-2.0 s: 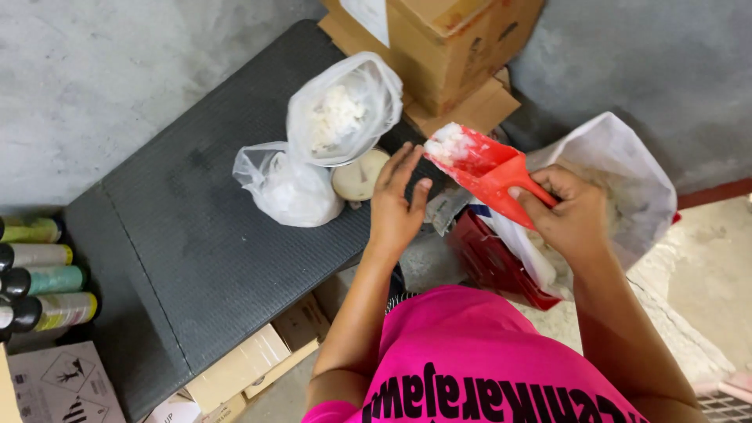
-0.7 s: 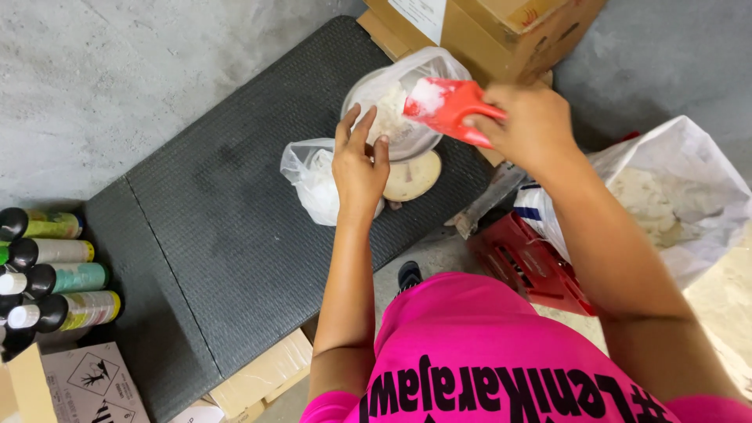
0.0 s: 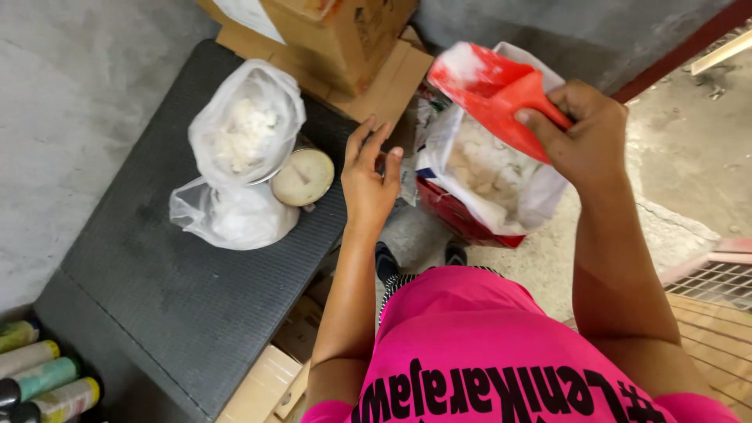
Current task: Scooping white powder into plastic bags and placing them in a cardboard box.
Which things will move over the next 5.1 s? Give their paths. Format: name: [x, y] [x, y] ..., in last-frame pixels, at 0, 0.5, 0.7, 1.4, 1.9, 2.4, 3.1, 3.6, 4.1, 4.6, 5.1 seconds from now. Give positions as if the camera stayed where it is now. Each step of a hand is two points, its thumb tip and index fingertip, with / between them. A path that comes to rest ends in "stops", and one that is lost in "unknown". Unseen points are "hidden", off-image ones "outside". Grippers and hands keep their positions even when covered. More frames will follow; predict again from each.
red plastic scoop: [496, 96] [486, 157] [483, 155] [505, 154] [554, 139] [444, 133] [235, 115] [211, 118] [241, 116] [344, 124] [460, 99]
left hand: [396, 150]/[387, 123] [454, 201]/[452, 168] [453, 201]/[450, 164] [471, 195]/[456, 166] [482, 196]/[459, 173] [382, 210]/[350, 191] [241, 181]/[212, 161] [228, 176]/[196, 159] [214, 194]/[177, 179] [326, 204]/[297, 186] [410, 178]/[387, 156]
right hand: [523, 114]/[544, 115] [498, 166]/[510, 154] [491, 168]/[503, 158] [523, 160]/[531, 141] [585, 139]/[597, 123] [475, 121]/[479, 105] [247, 113]/[241, 93] [228, 115]/[225, 100] [262, 113]/[269, 94] [375, 128]/[384, 115] [491, 106]/[506, 96]

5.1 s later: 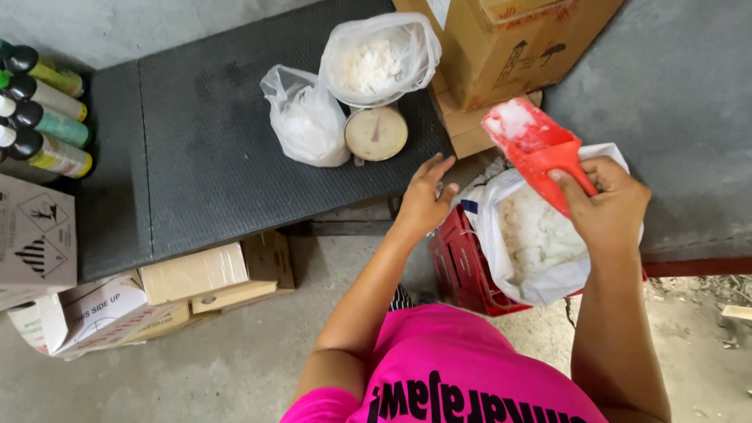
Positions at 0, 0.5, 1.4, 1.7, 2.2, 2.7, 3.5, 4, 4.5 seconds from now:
red plastic scoop: [537, 149] [460, 80] [347, 40] [353, 41] [357, 36] [358, 47] [363, 47] [392, 87] [401, 98]
open clear plastic bag of white powder: [378, 60] [378, 60] [369, 79] [357, 64] [353, 59] [359, 67] [352, 66] [363, 77] [360, 72]
left hand: [453, 185]/[450, 156] [356, 99]/[349, 68] [352, 70]/[362, 76] [337, 49]/[341, 60] [332, 47]/[334, 66] [342, 57]/[346, 78] [335, 55]/[336, 67] [338, 71]/[352, 93] [353, 80]/[368, 99]
right hand: [556, 171]/[573, 172] [480, 98]/[496, 92] [349, 60]/[361, 50] [359, 57]/[370, 50] [366, 55]/[374, 46] [366, 64]/[377, 57] [375, 61]/[386, 53] [411, 83]/[405, 83] [414, 94]/[410, 94]

